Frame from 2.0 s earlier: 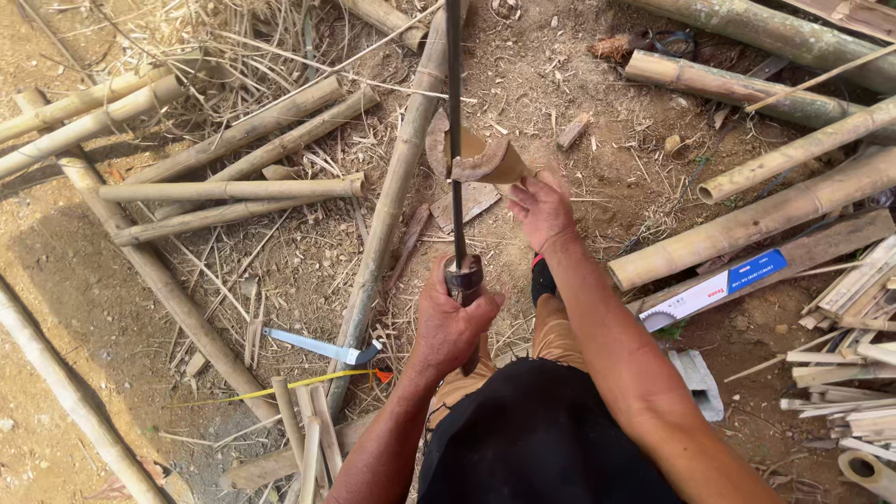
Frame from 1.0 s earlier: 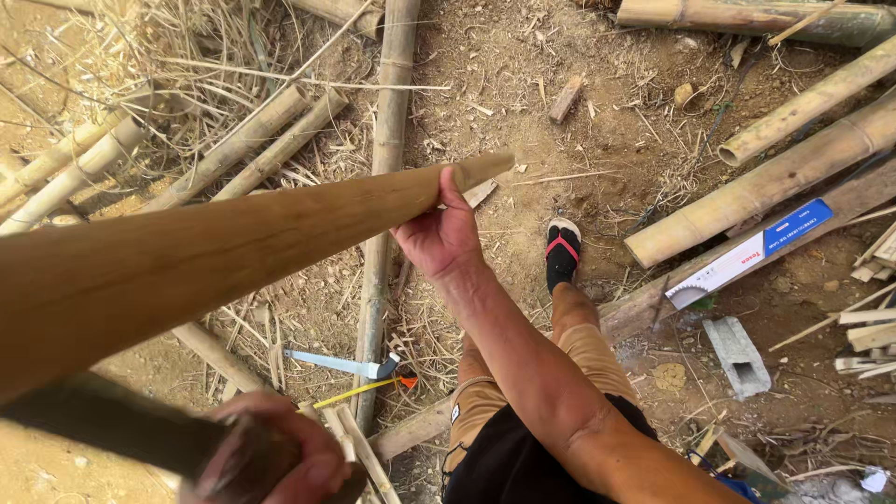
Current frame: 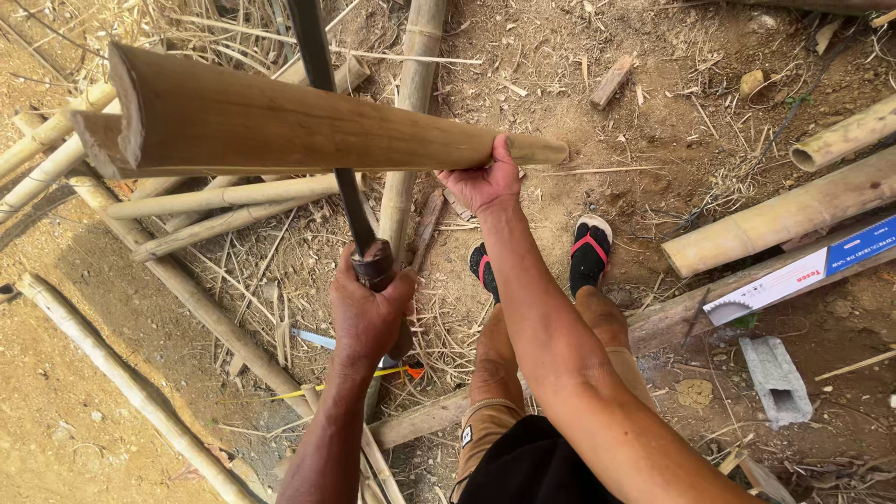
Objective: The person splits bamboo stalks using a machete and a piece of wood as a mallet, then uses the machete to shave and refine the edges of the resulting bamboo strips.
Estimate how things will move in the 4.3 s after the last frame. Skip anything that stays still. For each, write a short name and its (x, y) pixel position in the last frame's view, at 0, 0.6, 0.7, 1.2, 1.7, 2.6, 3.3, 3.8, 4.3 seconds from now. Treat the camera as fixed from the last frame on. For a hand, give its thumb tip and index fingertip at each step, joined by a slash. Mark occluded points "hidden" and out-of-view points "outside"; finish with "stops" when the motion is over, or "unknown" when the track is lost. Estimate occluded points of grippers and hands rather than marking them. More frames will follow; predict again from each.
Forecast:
machete: (350, 196) (423, 239) (432, 241) (488, 263) (552, 248) (549, 232) (498, 220) (589, 214) (598, 214)
split bamboo strip: (378, 137) (297, 132) (259, 121) (449, 213) (493, 241) (544, 357) (541, 319) (743, 255) (796, 223)
left hand: (410, 272)/(388, 259) (464, 282)/(433, 261) (469, 280)/(437, 259) (516, 357)/(493, 317) (594, 370)/(578, 317) (543, 304)/(523, 283) (466, 285)/(458, 264) (570, 326)/(552, 297) (563, 330)/(552, 297)
right hand: (507, 136)/(467, 134) (292, 181)/(294, 33) (281, 160)/(249, 18) (382, 158)/(386, 125) (503, 231)/(536, 155) (507, 425)/(580, 436) (509, 365)/(581, 410) (857, 322)/outside outside

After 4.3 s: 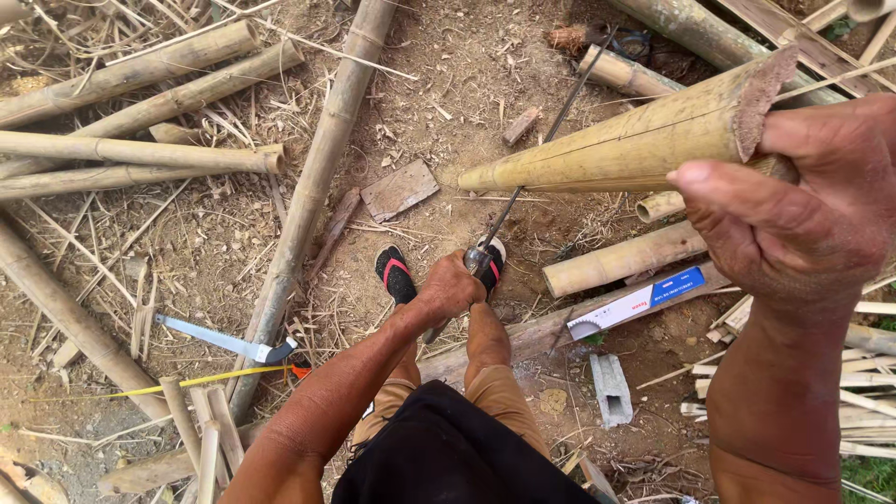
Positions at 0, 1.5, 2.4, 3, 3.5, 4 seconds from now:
machete: (512, 199) (492, 205) (570, 220) (483, 196) (478, 183) (431, 223)
split bamboo strip: (623, 147) (549, 170) (565, 214) (518, 185) (529, 141) (325, 113)
left hand: (478, 293)/(470, 268) (490, 295)/(482, 270) (509, 316)/(511, 278) (488, 287)/(471, 270) (471, 271)/(454, 251) (401, 366)/(403, 348)
right hand: (670, 182)/(684, 180) (615, 211)/(653, 186) (583, 242)/(632, 206) (589, 206)/(640, 187) (605, 184)/(708, 88) (507, 256)/(522, 176)

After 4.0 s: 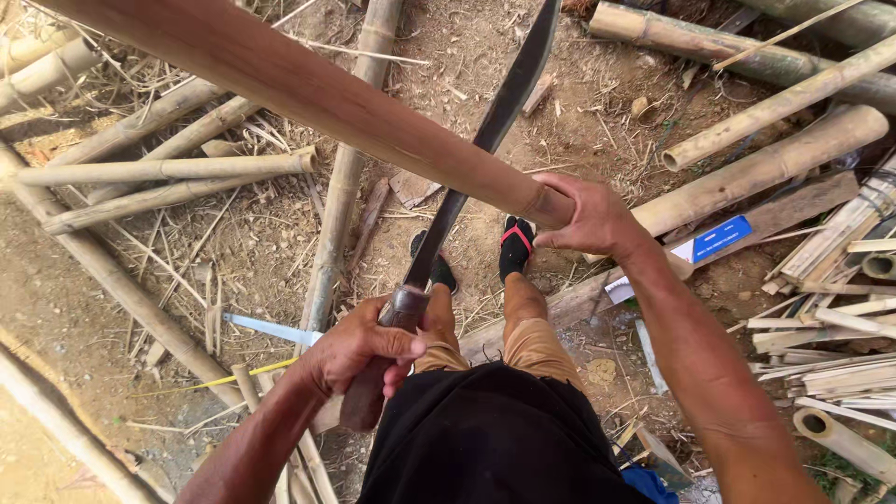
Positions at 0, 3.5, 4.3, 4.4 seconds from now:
machete: (451, 210) (451, 222) (438, 261) (436, 258)
split bamboo strip: (350, 112) (508, 136) (286, 182) (286, 182)
left hand: (424, 347)/(427, 332) (477, 277)/(470, 285) (477, 298)/(472, 308) (476, 297)/(471, 307)
right hand: (531, 243)/(543, 162) (422, 66)/outside (341, 192)/(322, 154) (377, 194)/(363, 160)

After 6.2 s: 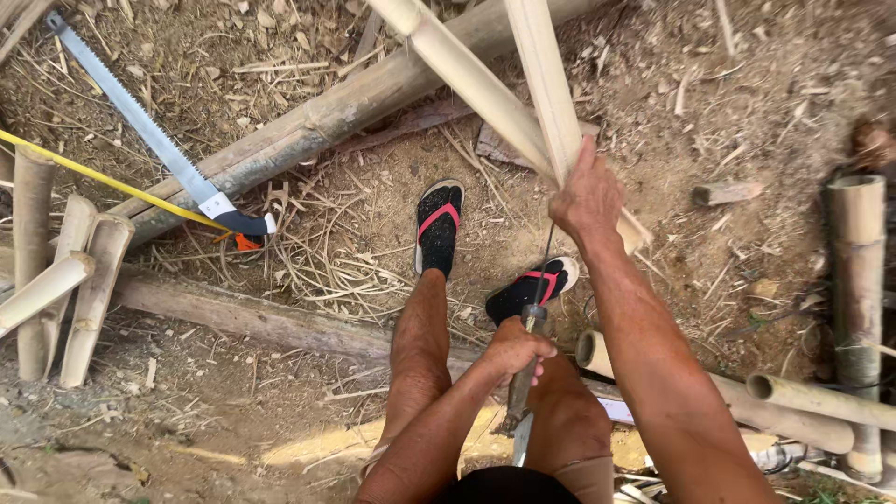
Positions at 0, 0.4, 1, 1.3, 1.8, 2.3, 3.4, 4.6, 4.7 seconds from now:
machete: (542, 287) (461, 365) outside outside (452, 481) (402, 404) (400, 407) (378, 312) (398, 310)
split bamboo strip: (483, 91) outside outside outside outside (271, 238) stops
split bamboo strip: (543, 77) (647, 270) outside outside outside outside stops
left hand: (550, 351)/(534, 336) (487, 394)/(483, 396) outside outside (471, 489)/(473, 486) (432, 418)/(432, 419) (392, 390)/(394, 389) (418, 326)/(417, 323) (445, 329)/(444, 325)
right hand: (556, 195)/(596, 137) (651, 442)/(692, 370) outside outside outside/(550, 459) (261, 325)/(220, 245) (729, 345)/(739, 306) (255, 226)/(279, 189) (244, 226)/(275, 185)

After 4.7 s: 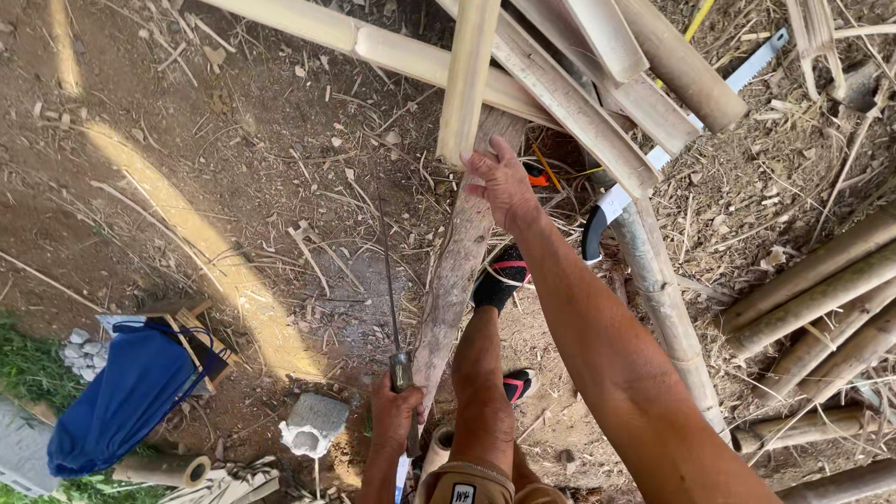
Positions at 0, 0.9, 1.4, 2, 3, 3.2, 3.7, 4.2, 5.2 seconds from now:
machete: (392, 315) (418, 180) (353, 174) (360, 198) (441, 247) (472, 292) (445, 364) outside (560, 503)
split bamboo strip: (367, 45) (367, 45) (338, 81) (356, 67) (275, 68) stops
split bamboo strip: (469, 70) (582, 135) (483, 157) (489, 154) (517, 141) (530, 107) (346, 62) stops
left hand: (419, 391)/(410, 376) (441, 180)/(435, 179) (386, 183)/(392, 183) (389, 228)/(377, 215) (468, 276)/(462, 267) (497, 337)/(487, 326) (462, 419)/(463, 411) outside outside
right hand: (462, 156)/(489, 143) (572, 296)/(569, 285) (575, 317)/(576, 278) (597, 328)/(599, 286) (578, 262)/(584, 231) (586, 248)/(613, 208) (559, 475)/(568, 455) outside outside

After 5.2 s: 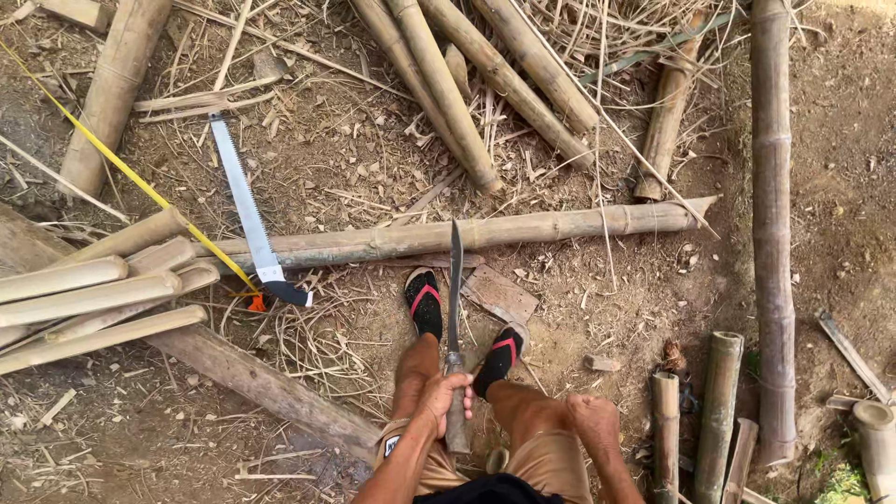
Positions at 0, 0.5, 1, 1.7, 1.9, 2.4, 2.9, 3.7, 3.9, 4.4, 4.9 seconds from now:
machete: (454, 329) (448, 325) (458, 282) (455, 295) (451, 283) (455, 340) (412, 288) (371, 289) (347, 264) (586, 480) outside
round bamboo pole: (539, 59) (539, 59) (539, 59) (452, 96) (471, 86) (485, 90) (554, 67) (524, 180) (675, 310) outside outside
left hand: (469, 379)/(466, 381) (473, 371)/(473, 374) (487, 338)/(487, 335) (488, 334)/(483, 331) (484, 332)/(481, 328) (487, 378)/(487, 375) (455, 350)/(456, 342) (379, 379)/(371, 358) (356, 361)/(346, 350) outside outside
right hand: (576, 393)/(583, 414) (576, 229)/(572, 241) (561, 59)/(567, 65) (463, 142)/(474, 144) (483, 127)/(492, 131) (509, 183)/(524, 162) (553, 101)/(572, 71) (574, 371)/(603, 321) (689, 422)/(727, 374) outside outside

